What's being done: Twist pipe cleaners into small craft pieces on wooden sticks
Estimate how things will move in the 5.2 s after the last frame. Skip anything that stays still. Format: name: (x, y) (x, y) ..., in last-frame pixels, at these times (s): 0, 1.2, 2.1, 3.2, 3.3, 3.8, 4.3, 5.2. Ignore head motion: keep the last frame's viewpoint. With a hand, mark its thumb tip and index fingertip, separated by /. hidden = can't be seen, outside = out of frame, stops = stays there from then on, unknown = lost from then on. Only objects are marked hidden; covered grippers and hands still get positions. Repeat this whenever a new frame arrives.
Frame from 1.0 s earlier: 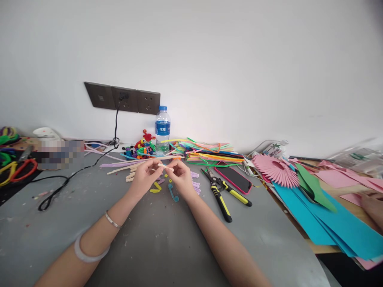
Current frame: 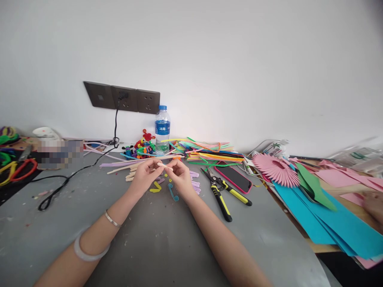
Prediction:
right hand: (165, 167)/(168, 170) (166, 168)/(166, 169) (166, 167)/(168, 168) (167, 166)/(167, 168) (167, 166)/(167, 168) (167, 166)/(168, 168) (167, 166)/(168, 168) (172, 162)/(172, 161)

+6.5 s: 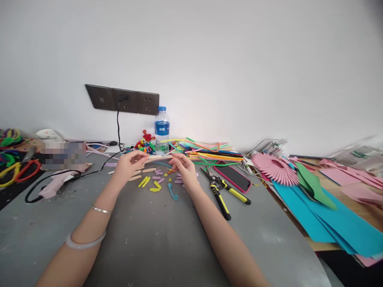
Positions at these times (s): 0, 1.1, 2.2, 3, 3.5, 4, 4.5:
pale peach pipe cleaner craft piece: (159, 158) (160, 157) (164, 168) (157, 160) (149, 154) (156, 158) (151, 155)
pink hot glue gun: (57, 183) (57, 183) (57, 183) (57, 183) (66, 175) (102, 175) (154, 174)
left hand: (149, 159)/(148, 159) (136, 173)/(129, 176) (163, 169)/(159, 172) (155, 159)/(154, 162) (146, 155)/(145, 156) (151, 158)/(149, 159) (147, 158)/(147, 156)
right hand: (173, 159)/(172, 156) (175, 158)/(173, 156) (165, 166)/(167, 169) (103, 176)/(93, 177) (28, 199)/(40, 195) unknown

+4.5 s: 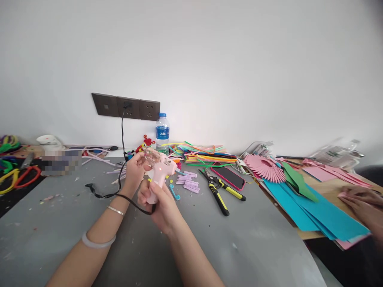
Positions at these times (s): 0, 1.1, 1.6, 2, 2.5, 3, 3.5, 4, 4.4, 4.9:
pale peach pipe cleaner craft piece: (154, 157) (163, 160) (164, 161) (164, 161) (161, 160) (162, 161) (161, 161) (162, 160) (164, 161) (165, 163)
pink hot glue gun: (160, 173) (181, 181) (181, 181) (181, 180) (186, 180) (33, 174) (45, 195) (55, 203) stops
left hand: (150, 160)/(150, 158) (160, 162)/(159, 163) (160, 162)/(159, 163) (160, 162)/(159, 163) (156, 159)/(155, 159) (158, 161)/(158, 162) (157, 162)/(156, 162) (151, 158)/(155, 161) (160, 161)/(158, 163) (163, 162)/(160, 163)
right hand: (151, 181)/(150, 186) (173, 185)/(166, 185) (173, 185)/(167, 187) (172, 185)/(166, 186) (175, 184)/(169, 182) outside/(41, 176) (14, 229)/(66, 180) (122, 170)/(117, 162) (171, 160)/(171, 162) (170, 165)/(169, 165)

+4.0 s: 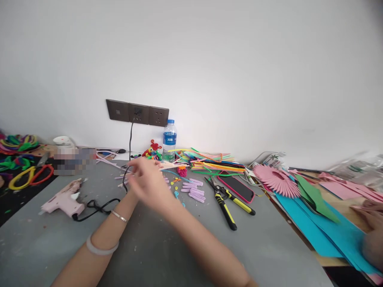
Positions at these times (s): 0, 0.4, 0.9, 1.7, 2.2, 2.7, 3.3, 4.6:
left hand: (158, 163)/(161, 166) (166, 167)/(164, 169) (170, 168)/(166, 169) (169, 167)/(166, 169) (168, 167)/(166, 169) (169, 168)/(166, 168) (170, 169)/(167, 169) (141, 173)/(142, 173)
right hand: (131, 175)/(126, 166) (178, 167)/(177, 168) (176, 171)/(175, 171) (175, 172)/(173, 172) (175, 173)/(172, 173) (177, 172)/(173, 175) (178, 172)/(174, 175) (183, 169)/(180, 173)

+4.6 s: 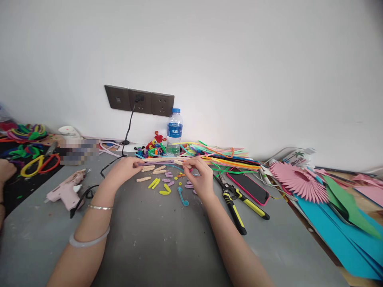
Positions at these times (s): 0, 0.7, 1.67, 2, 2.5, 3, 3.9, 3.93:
left hand: (143, 167)/(144, 166) (151, 173)/(150, 169) (148, 167)/(146, 170) (148, 170)/(148, 171) (147, 173)/(147, 171) (156, 168)/(155, 171) (159, 174)/(156, 176) (159, 173)/(156, 175)

